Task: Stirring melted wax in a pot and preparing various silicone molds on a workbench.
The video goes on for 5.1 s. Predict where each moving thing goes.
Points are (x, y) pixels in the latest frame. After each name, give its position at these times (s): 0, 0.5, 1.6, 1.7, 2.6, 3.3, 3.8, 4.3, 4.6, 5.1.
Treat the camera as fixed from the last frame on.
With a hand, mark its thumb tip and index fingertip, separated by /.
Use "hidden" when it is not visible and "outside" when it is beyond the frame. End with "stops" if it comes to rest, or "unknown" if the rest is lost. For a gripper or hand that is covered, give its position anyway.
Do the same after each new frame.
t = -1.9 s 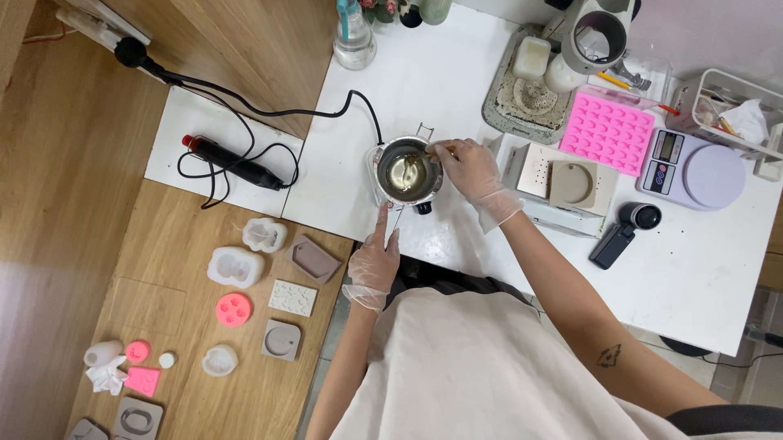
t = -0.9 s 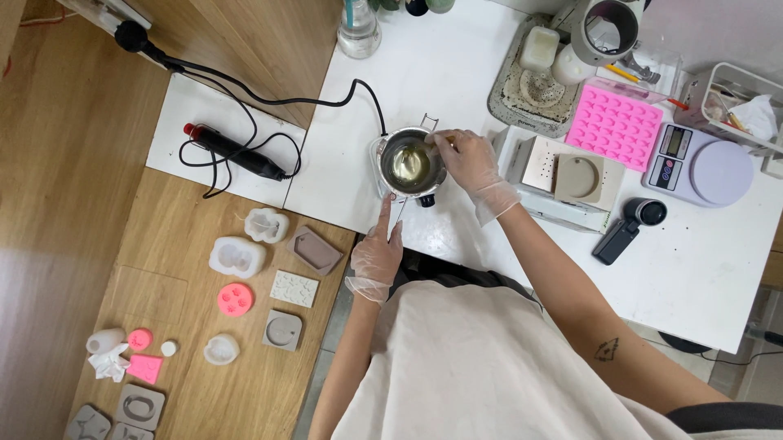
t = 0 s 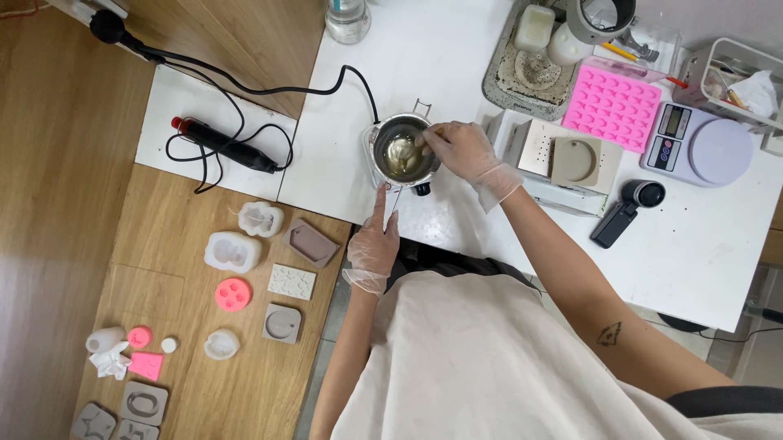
right hand: (423, 133)/(426, 136) (424, 135)/(427, 141) (437, 127)/(434, 140) (435, 125)/(433, 141) (436, 132)/(433, 140) (422, 134)/(435, 149) (429, 134)/(431, 144) (423, 130)/(431, 146) (423, 133)/(429, 145) (427, 130)/(426, 139)

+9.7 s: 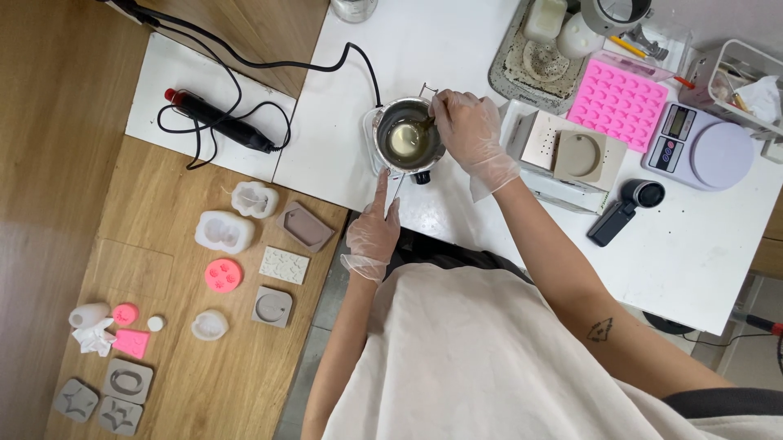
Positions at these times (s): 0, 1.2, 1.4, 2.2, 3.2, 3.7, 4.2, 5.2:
right hand: (434, 102)/(439, 109) (439, 105)/(442, 110) (434, 105)/(437, 112) (437, 102)/(439, 109) (430, 105)/(432, 109) (425, 104)/(429, 110) (428, 105)/(431, 109) (433, 130)/(434, 128)

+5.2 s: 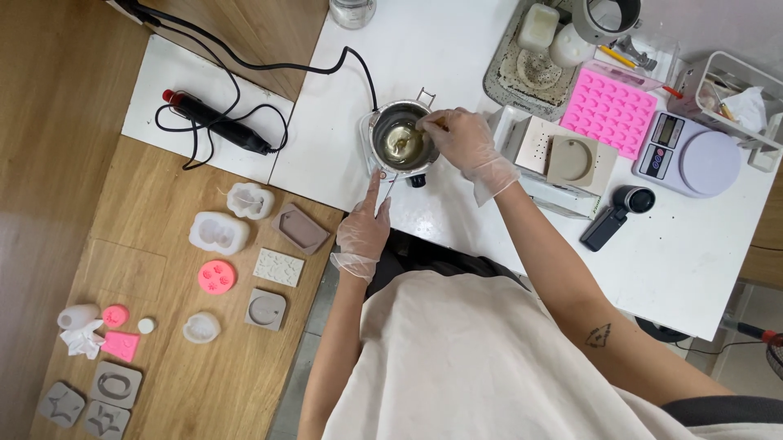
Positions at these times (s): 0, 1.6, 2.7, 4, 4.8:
small gold stirring spoon: (417, 130) (397, 143) (406, 124) (425, 140) (425, 140)
left hand: (389, 200)/(378, 170) (380, 205)/(367, 175) (354, 293)/(338, 291) unknown
right hand: (422, 129)/(423, 127) (410, 127)/(408, 126) (469, 147)/(457, 151) (481, 134)/(474, 93) (500, 261)/(496, 230)

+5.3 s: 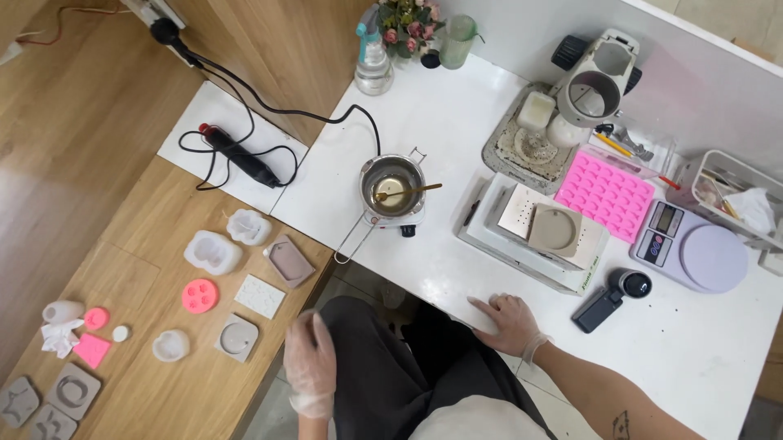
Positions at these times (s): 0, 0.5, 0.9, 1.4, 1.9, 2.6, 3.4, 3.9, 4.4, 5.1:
small gold stirring spoon: (409, 191) (409, 191) (409, 191) (409, 191) (409, 191) (403, 186) (395, 166) (406, 169) (397, 173) (401, 176)
left hand: (319, 320)/(312, 314) (334, 288)/(332, 250) (333, 285)/(350, 245) (342, 276)/(357, 235) (340, 255)/(340, 241) (332, 206)/(331, 199) (355, 199)/(342, 176) (356, 199)/(343, 177) stops
right hand: (475, 329)/(470, 297) (466, 325)/(464, 298) (464, 324)/(461, 297) (468, 321)/(467, 291) (483, 309)/(474, 291) (425, 179)/(431, 173) (414, 169)/(405, 170) (435, 170)/(419, 174) (432, 175)/(419, 182) (428, 178)/(419, 186)

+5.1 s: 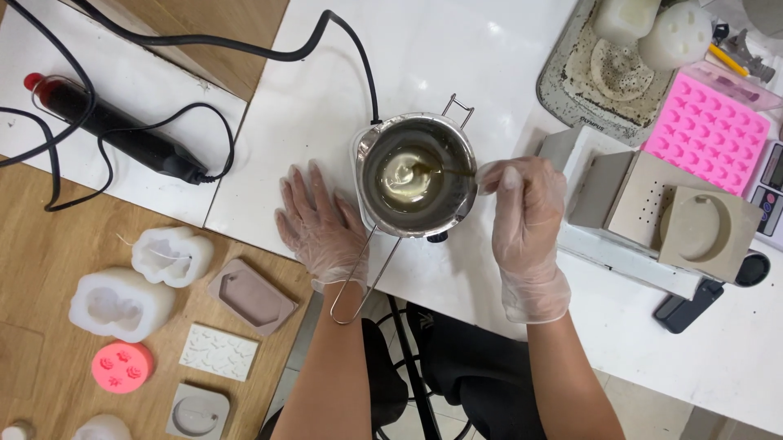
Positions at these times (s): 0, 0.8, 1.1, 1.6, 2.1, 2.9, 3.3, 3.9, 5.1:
small gold stirring spoon: (453, 172) (449, 174) (458, 175) (445, 195) (438, 184) (438, 178) (448, 181) (444, 168) (454, 179)
right hand: (508, 167)/(478, 179) (502, 171)/(473, 181) (511, 172)/(481, 185) (501, 178)/(472, 194) (497, 174)/(468, 192) (502, 171)/(474, 185) (506, 172)/(479, 185) (498, 171)/(472, 182) (463, 204)/(465, 205)

